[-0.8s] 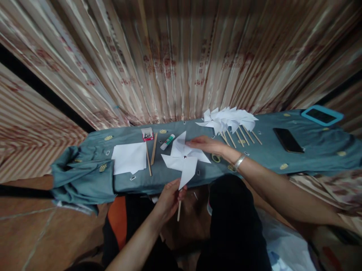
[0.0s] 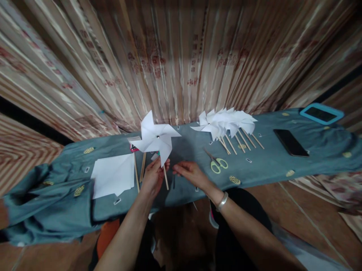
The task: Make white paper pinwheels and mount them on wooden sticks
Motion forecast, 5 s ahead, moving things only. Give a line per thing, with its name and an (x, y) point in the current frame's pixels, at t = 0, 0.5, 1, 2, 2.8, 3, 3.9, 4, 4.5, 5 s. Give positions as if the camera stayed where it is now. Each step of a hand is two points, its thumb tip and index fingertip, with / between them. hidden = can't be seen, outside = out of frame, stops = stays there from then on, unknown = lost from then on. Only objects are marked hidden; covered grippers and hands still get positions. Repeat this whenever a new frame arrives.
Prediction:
white paper pinwheel on a wooden stick: (157, 139) (159, 136) (162, 135) (160, 132) (175, 140) (173, 139) stops
left hand: (164, 156)/(164, 157) (167, 153)/(166, 154) (169, 153)/(168, 154) (167, 161)/(164, 160) (175, 170)/(173, 168) stops
right hand: (172, 167)/(172, 173) (163, 175)/(166, 181) (166, 174)/(168, 180) (171, 161)/(172, 167) (193, 139)/(194, 141) (191, 142)/(193, 143) (184, 149)/(185, 154) (183, 150)/(185, 155) (179, 155)/(181, 159) (175, 158)/(175, 159)

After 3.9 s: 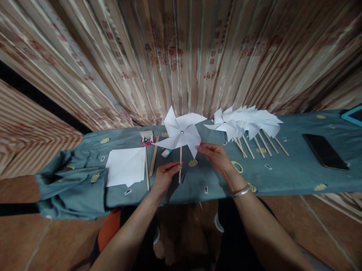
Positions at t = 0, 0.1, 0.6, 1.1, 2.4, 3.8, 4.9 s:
right hand: (197, 147)/(198, 153) (196, 148)/(197, 154) (191, 153)/(193, 157) (187, 156)/(187, 156) (209, 139)/(210, 140) (196, 151)/(200, 157) (183, 159)/(185, 162)

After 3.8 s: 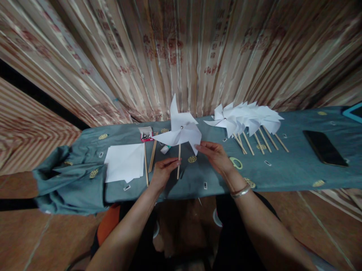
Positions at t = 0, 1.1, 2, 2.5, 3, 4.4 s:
white paper pinwheel on a wooden stick: (182, 130) (184, 131) (188, 133) (185, 132) (183, 131) (189, 131)
left hand: (183, 161)/(180, 159) (184, 162)/(181, 160) (185, 167)/(184, 164) (183, 165)/(182, 162) (183, 162)/(181, 159) (188, 163)/(187, 159)
right hand: (196, 146)/(199, 153) (182, 155)/(184, 158) (205, 135)/(202, 135) (203, 140)/(203, 143) (197, 146)/(197, 148) (185, 154)/(186, 159)

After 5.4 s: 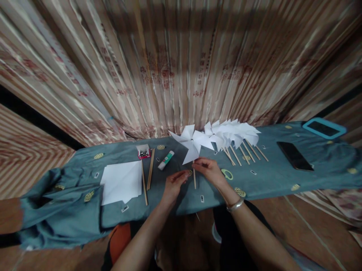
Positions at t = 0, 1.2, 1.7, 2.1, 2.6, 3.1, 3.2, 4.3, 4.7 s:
white paper pinwheel on a wooden stick: (192, 142) (206, 138) stops
square white paper sheet: (122, 181) (122, 181) (122, 181) (122, 181) (123, 181) (124, 181) (126, 177) (182, 182) (178, 182)
left hand: (190, 173)/(189, 172) (181, 177)/(181, 175) (154, 180)/(156, 178) (136, 198)/(134, 185) (131, 192)/(135, 191) (124, 189)/(124, 188) (113, 186)/(113, 185) (195, 208)/(200, 198) (189, 213)/(188, 192)
right hand: (192, 165)/(194, 169) (216, 149)/(217, 149) (183, 167)/(181, 165) (176, 179)/(174, 173) (176, 179)/(173, 174) (176, 179)/(173, 174) (176, 179)/(173, 174) (198, 183)/(197, 184) (188, 175)/(187, 177)

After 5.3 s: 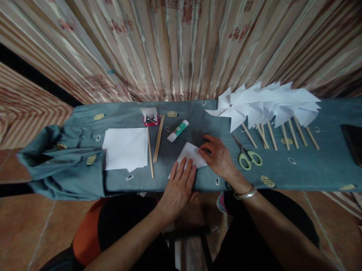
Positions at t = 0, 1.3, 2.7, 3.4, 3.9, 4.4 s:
square white paper sheet: (189, 157) (190, 159) (196, 162) (195, 165) (197, 166) (224, 144)
left hand: (196, 189)/(196, 168) (195, 190)/(195, 167) (177, 195)/(182, 174) (172, 202)/(175, 182) (173, 200)/(174, 183) (208, 179)/(215, 158)
right hand: (199, 149)/(199, 152) (197, 162)/(200, 147) (209, 175)/(199, 167) (225, 168)/(216, 160) (220, 162)/(217, 160) (238, 167)/(237, 167)

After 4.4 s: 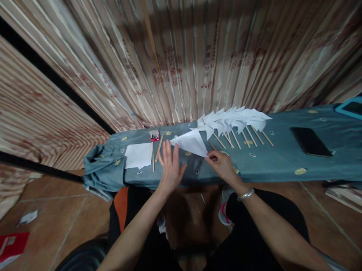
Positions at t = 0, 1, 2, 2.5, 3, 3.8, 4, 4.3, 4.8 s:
square white paper sheet: (192, 142) (183, 167) stops
left hand: (184, 163)/(180, 145) (179, 174)/(184, 176) (178, 175)/(182, 174) (175, 170)/(177, 161) (185, 183)/(184, 167) stops
right hand: (206, 158)/(207, 159) (195, 171)/(189, 169) (189, 174)/(186, 169) (190, 165)/(190, 162) (190, 165)/(189, 163) (189, 164)/(188, 162) (190, 164)/(189, 162) (187, 167)/(189, 162) (200, 167)/(196, 162)

